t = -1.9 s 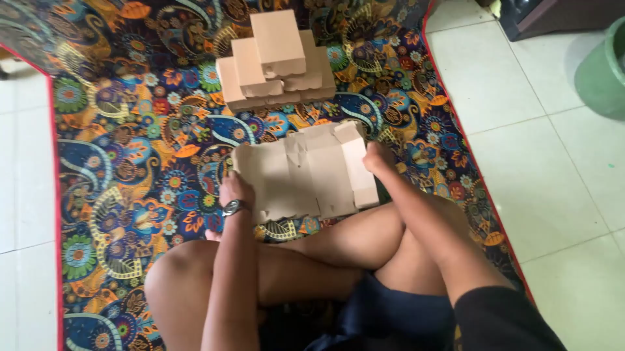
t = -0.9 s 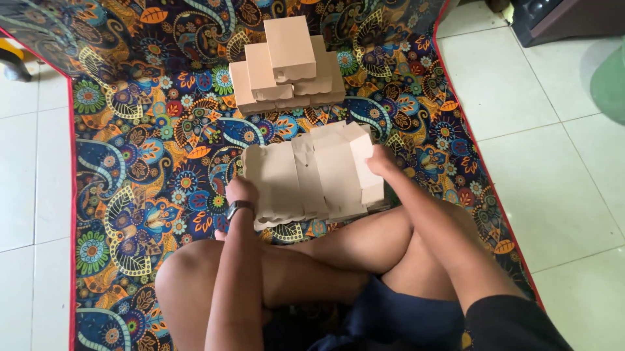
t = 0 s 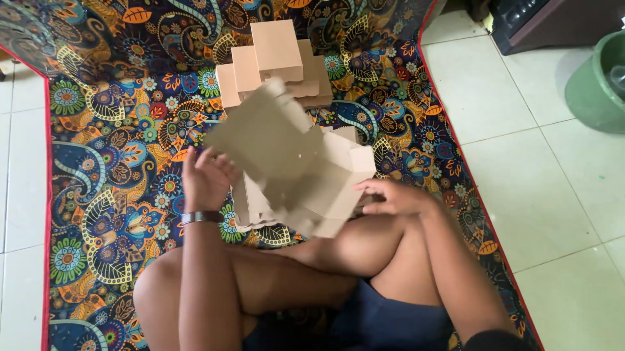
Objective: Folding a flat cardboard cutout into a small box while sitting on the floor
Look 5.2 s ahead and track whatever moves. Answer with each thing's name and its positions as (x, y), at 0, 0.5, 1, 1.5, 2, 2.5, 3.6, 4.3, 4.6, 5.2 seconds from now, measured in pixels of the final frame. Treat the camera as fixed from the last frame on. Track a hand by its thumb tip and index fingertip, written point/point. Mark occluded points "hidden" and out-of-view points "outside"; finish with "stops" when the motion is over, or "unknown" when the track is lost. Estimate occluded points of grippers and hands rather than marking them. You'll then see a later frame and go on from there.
brown cardboard box cutout: (291, 164) (304, 169) (298, 175) (287, 168) (284, 168) (289, 169) (288, 169) (290, 172) (290, 168) (290, 183)
left hand: (189, 146)/(210, 153) (273, 197)/(264, 190) (259, 203)/(256, 200) (280, 188)/(275, 181) (303, 206)/(298, 183) (302, 207)/(300, 185) (276, 215)/(262, 204) (283, 220)/(284, 193) (278, 197)/(277, 191) (259, 195)/(241, 194)
right hand: (363, 210)/(355, 192) (327, 234)/(320, 224) (340, 196)/(344, 178) (311, 186)/(313, 173) (321, 191)/(309, 182) (339, 215)/(328, 211) (308, 216)/(299, 186) (326, 226)/(302, 195) (316, 191)/(317, 178) (334, 178)/(336, 172)

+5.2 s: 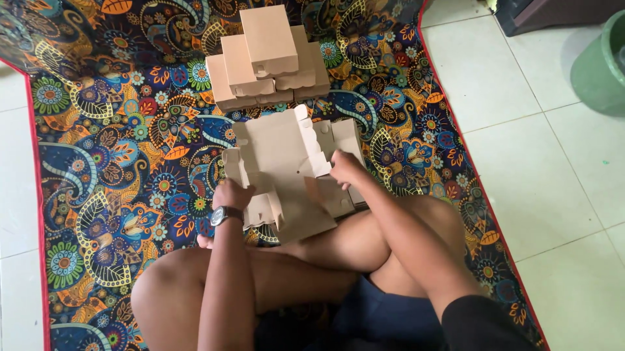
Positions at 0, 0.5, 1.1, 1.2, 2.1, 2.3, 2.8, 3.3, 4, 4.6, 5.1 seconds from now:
brown cardboard box cutout: (287, 175) (288, 172) (290, 174) (294, 179) (296, 188) (293, 188) (294, 188) (292, 191) (297, 190) (300, 177) (305, 175)
left hand: (254, 189)/(236, 189) (270, 190)/(274, 181) (283, 186)/(277, 174) (281, 184)/(275, 174) (265, 185)/(274, 174) (269, 186)/(276, 177) (279, 196)/(279, 177) (272, 183)/(231, 161) (278, 180)/(270, 170) (260, 150)/(264, 137) (273, 156)/(271, 147)
right hand: (333, 170)/(334, 163) (322, 179)/(305, 167) (308, 179)/(310, 170) (305, 171)/(313, 167) (322, 174)/(307, 165) (316, 179)/(305, 168) (316, 185)/(308, 172) (307, 177)/(304, 158) (307, 173)/(306, 159) (325, 130)/(322, 118) (324, 143)/(319, 135)

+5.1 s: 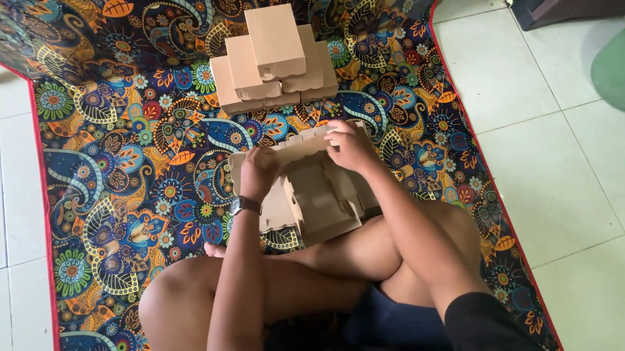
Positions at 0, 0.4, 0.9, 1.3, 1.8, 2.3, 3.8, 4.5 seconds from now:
left hand: (277, 162)/(275, 153) (264, 161)/(266, 160) (269, 161)/(271, 157) (268, 160)/(271, 158) (261, 152)/(266, 149) (273, 182)/(284, 169) (291, 209)/(297, 198) (300, 219)/(304, 196)
right hand: (329, 148)/(324, 140) (320, 146)/(322, 148) (301, 181)/(303, 186) (305, 180)/(303, 169) (298, 197)/(289, 168) (309, 189)/(309, 186) (323, 158)/(321, 155) (288, 182)/(291, 166)

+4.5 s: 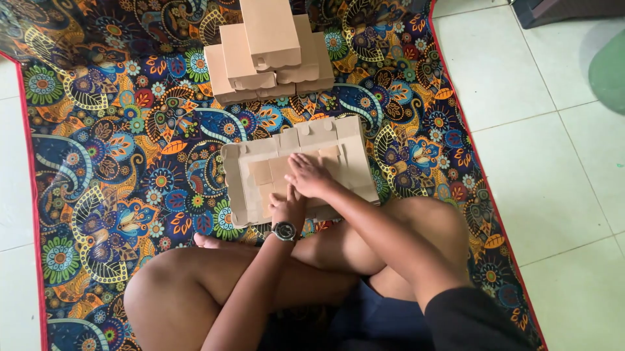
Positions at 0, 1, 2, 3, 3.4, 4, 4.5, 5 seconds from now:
brown cardboard box cutout: (298, 178) (299, 153) (293, 147) (300, 151) (300, 148) (304, 147) (305, 143) (309, 143)
left hand: (297, 211)/(301, 189) (301, 229)/(296, 195) (289, 197)/(285, 174) (259, 189)/(259, 187) (272, 190)/(270, 179) (284, 194)/(276, 181) (285, 190)/(278, 178) (292, 190)/(284, 176)
right hand: (285, 174)/(289, 158) (332, 209)/(318, 197) (307, 190)/(310, 161) (286, 197)/(284, 197) (292, 185)/(294, 189) (293, 184)/(293, 185) (292, 183)/(292, 182) (290, 182)/(291, 180)

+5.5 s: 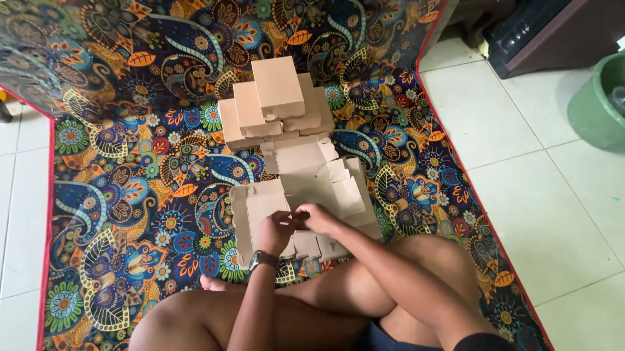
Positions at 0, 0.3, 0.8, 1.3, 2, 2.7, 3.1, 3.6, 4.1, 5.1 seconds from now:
brown cardboard box cutout: (309, 183) (309, 184) (298, 183) (294, 191) (288, 192) (282, 190) (283, 190) (283, 190) (298, 197) (324, 192)
left hand: (294, 226)/(289, 216) (296, 219)/(288, 214) (269, 219)/(265, 209) (334, 236)/(321, 222) (318, 216)/(321, 220) (309, 220)/(313, 213) (312, 221)/(315, 215) (304, 224)/(316, 213) (282, 205)/(267, 189) (291, 201)/(294, 207)
right hand: (292, 224)/(293, 217) (306, 224)/(292, 222) (340, 207)/(348, 186) (340, 221)/(340, 207) (330, 219)/(339, 200) (316, 214)/(334, 200) (313, 221)/(323, 207) (304, 222)/(322, 199) (324, 221)/(341, 200) (300, 201)/(302, 199)

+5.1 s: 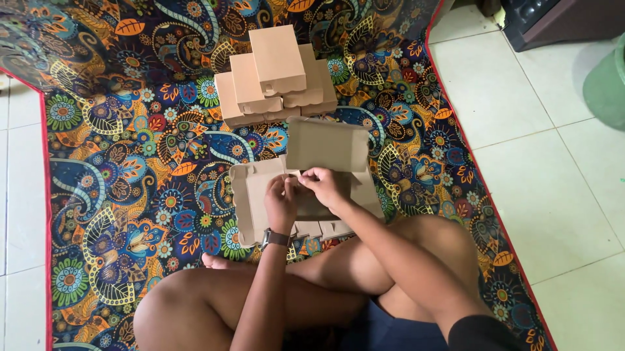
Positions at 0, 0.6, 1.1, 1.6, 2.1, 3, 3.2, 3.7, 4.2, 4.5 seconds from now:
brown cardboard box cutout: (323, 170) (318, 171) (312, 168) (277, 160) (260, 171) (267, 179) (264, 183) stops
left hand: (289, 180)/(292, 186) (308, 181)/(295, 186) (292, 177)/(289, 176) (251, 172)/(243, 172) (285, 174)/(281, 170) (299, 187)/(302, 175) (305, 183)/(299, 175) (302, 186)/(299, 176) (293, 186)/(298, 180) (295, 187)/(298, 180)
right hand: (299, 179)/(301, 177) (310, 190)/(300, 183) (303, 188)/(300, 179) (312, 165)/(327, 155) (292, 204)/(304, 178) (311, 181)/(307, 176) (309, 178)/(310, 181) stops

